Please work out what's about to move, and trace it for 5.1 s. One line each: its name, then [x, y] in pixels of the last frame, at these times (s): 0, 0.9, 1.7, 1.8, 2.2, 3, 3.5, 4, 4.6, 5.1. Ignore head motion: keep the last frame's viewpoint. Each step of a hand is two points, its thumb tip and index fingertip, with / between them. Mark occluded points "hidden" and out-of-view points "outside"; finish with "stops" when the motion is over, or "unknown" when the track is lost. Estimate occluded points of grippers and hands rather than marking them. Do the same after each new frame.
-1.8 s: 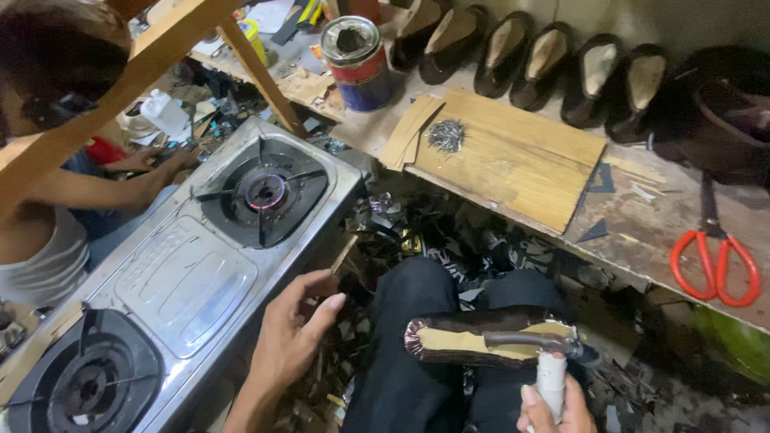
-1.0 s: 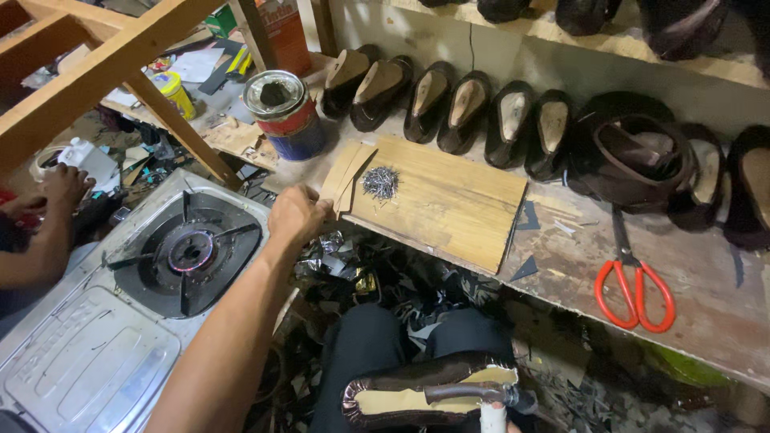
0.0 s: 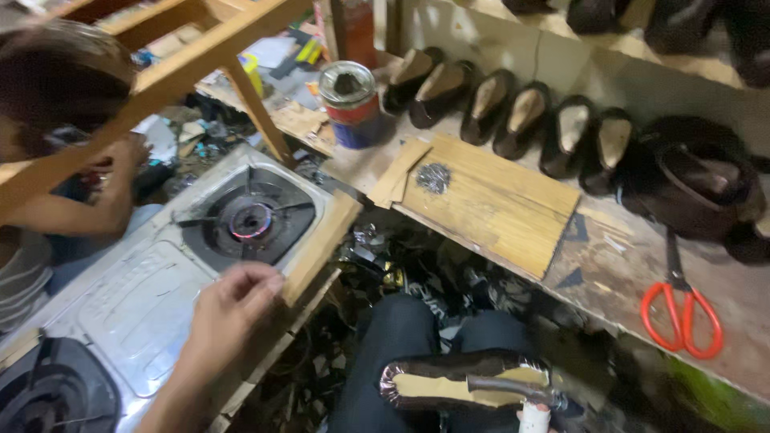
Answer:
dark brown shoe on a wooden last: [463, 382] [468, 385] [469, 377] [470, 374] [472, 376] [471, 379] [463, 386] [467, 384] [516, 401] [439, 392]
cobbler's hammer with white wrapped handle: hidden [555, 395] [569, 394] [611, 429] outside outside [510, 410] [609, 298] [618, 311] [618, 311]
tan cardboard strip: [319, 247] [473, 390] [468, 382] [468, 379] [468, 381] [470, 384] [460, 393] [469, 390] hidden hidden
left hand: [274, 293]/[273, 292] [400, 381]/[408, 351] [424, 377]/[411, 347] [422, 376]/[409, 346] [423, 374]/[411, 351] [421, 375]/[409, 347] [411, 387]/[406, 355] [413, 382]/[408, 353] [440, 366]/[472, 365] [397, 335]/[447, 338]

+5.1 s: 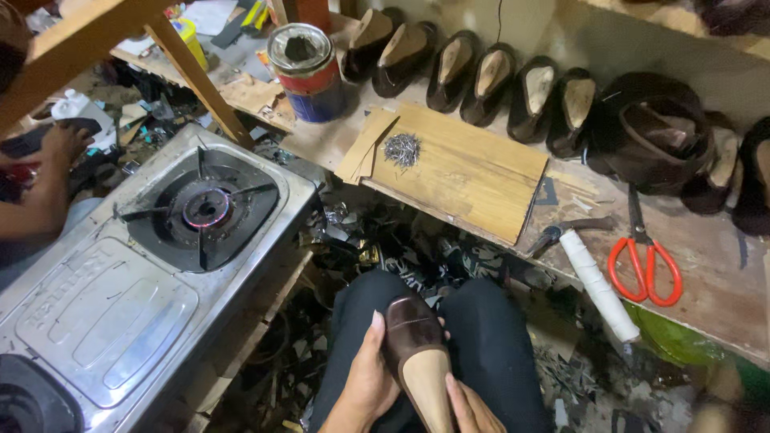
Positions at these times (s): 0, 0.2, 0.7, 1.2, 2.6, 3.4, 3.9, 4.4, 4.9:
left hand: [376, 313]/[426, 311] [379, 310]/[429, 312] [381, 312]/[428, 312] [412, 334]/[424, 317] [416, 334]/[426, 317] [417, 336]/[426, 320] stops
right hand: [445, 409]/[454, 373] [446, 411]/[457, 373] outside/[461, 374] outside/[460, 369] outside/[462, 368] stops

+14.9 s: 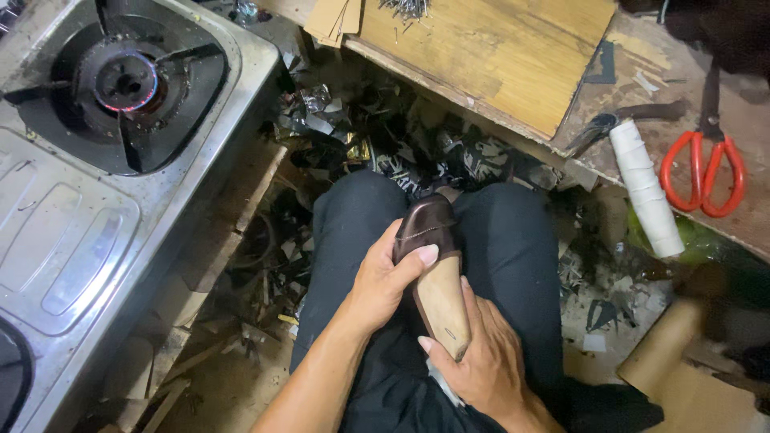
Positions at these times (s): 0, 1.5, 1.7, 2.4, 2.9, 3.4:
dark brown shoe on a wooden last: [436, 277] [337, 266] [335, 272] [317, 356] [330, 383] [428, 344]
pincers with white wrapped handles: [448, 385] hidden hidden [473, 351] [494, 378] [497, 383]
left hand: [431, 252]/[435, 228] [260, 236]/[309, 218] [249, 238]/[303, 212] [219, 273]/[289, 259] [251, 317]/[317, 298] [439, 362]/[421, 292]
right hand: [427, 342]/[465, 280] [420, 370]/[432, 358] [426, 363]/[432, 356] [545, 383]/[546, 375] [513, 382]/[521, 349] [501, 375]/[517, 343]

